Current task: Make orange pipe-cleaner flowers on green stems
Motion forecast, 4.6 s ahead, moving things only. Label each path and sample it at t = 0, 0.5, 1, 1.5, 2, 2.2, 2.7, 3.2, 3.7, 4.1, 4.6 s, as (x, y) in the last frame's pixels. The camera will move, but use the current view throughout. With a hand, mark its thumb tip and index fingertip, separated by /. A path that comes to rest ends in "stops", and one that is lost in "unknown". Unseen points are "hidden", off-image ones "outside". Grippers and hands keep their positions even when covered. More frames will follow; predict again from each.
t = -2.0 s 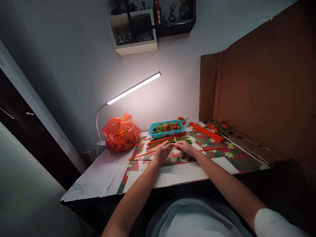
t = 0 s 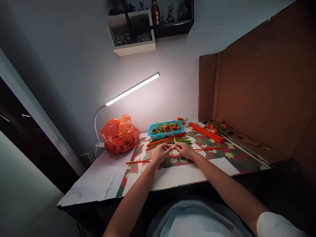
left hand: (173, 147)/(172, 150) (173, 148)/(173, 150) (173, 148)/(173, 150) (174, 149)/(172, 152) (170, 152)/(172, 153) (170, 154)/(171, 155) (170, 155)/(168, 157) (169, 154)/(165, 158) (170, 155)/(166, 159) (170, 153)/(167, 156) (169, 145)/(167, 149)

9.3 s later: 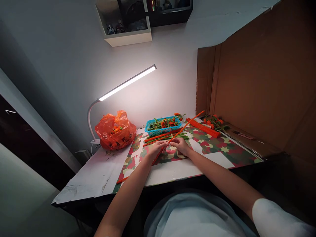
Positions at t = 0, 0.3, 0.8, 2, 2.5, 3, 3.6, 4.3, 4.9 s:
long orange pipe cleaner: (169, 142) (169, 142) (168, 142) (169, 142) (169, 142) (171, 141) (170, 141) (181, 132) (192, 140)
left hand: (168, 144)/(167, 147) (168, 144)/(167, 147) (169, 144)/(167, 146) (169, 144)/(167, 146) (170, 145)/(166, 147) (170, 143)/(169, 147) (169, 144)/(170, 145) (157, 138)/(156, 143) (164, 143)/(165, 146)
right hand: (169, 143)/(170, 144) (169, 143)/(170, 145) (170, 143)/(169, 144) (169, 142)/(169, 144) (169, 143)/(170, 145) (169, 142)/(170, 143) (168, 141)/(172, 144) (192, 128)/(190, 131) (168, 147)/(164, 145)

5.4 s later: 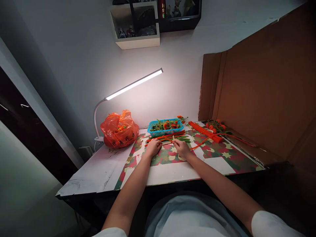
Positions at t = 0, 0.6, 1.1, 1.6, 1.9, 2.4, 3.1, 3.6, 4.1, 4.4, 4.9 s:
long orange pipe cleaner: (197, 147) (196, 147) (196, 147) (196, 146) (196, 146) (197, 146) (197, 133) (198, 133) (199, 138) (206, 147) (211, 148)
thin wooden stick: (165, 139) (167, 132) (168, 133) (168, 131) (168, 132) (171, 135) (174, 147) (170, 144) (168, 137) (169, 133) (175, 139)
left hand: (161, 145)/(162, 145) (164, 141)/(163, 141) (165, 138)/(163, 141) (166, 140)/(163, 141) (165, 138)/(163, 141) (166, 140)/(163, 142) (167, 148)/(165, 147) (167, 142)/(165, 144) (164, 141)/(162, 143) (164, 138)/(161, 142) (167, 141)/(164, 145)
right hand: (174, 142)/(173, 146) (173, 143)/(173, 147) (172, 144)/(173, 148) (173, 144)/(173, 148) (173, 144)/(173, 148) (173, 142)/(173, 146) (170, 140)/(169, 143) (167, 140)/(168, 143) (167, 140)/(167, 142) (167, 139)/(168, 141) (169, 144)/(173, 146)

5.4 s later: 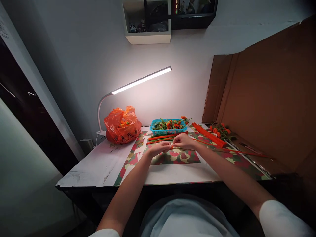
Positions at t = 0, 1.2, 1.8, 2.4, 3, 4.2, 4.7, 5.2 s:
thin wooden stick: (181, 148) (177, 135) (176, 139) (175, 142) (174, 136) (177, 149) (173, 139) (177, 151)
left hand: (173, 146)/(170, 149) (168, 138)/(164, 142) unknown
right hand: (173, 145)/(174, 147) (172, 140)/(172, 143) (174, 143)/(175, 146) (174, 140)/(174, 143) (171, 141)/(169, 142) (173, 146)/(175, 148) (170, 143)/(170, 144) (172, 147)/(173, 148)

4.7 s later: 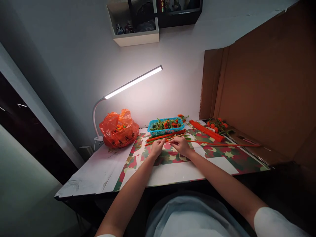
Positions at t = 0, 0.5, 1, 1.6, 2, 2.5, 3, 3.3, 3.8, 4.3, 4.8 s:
long orange pipe cleaner: (212, 144) (208, 143) (208, 139) (200, 134) (201, 136) (201, 140) (202, 140) (202, 138) (202, 136) (200, 137) (201, 141)
thin wooden stick: (170, 138) (176, 150) (171, 144) (170, 139) (172, 141) (175, 144) (172, 147) (172, 144) (171, 142) (171, 138) (176, 144)

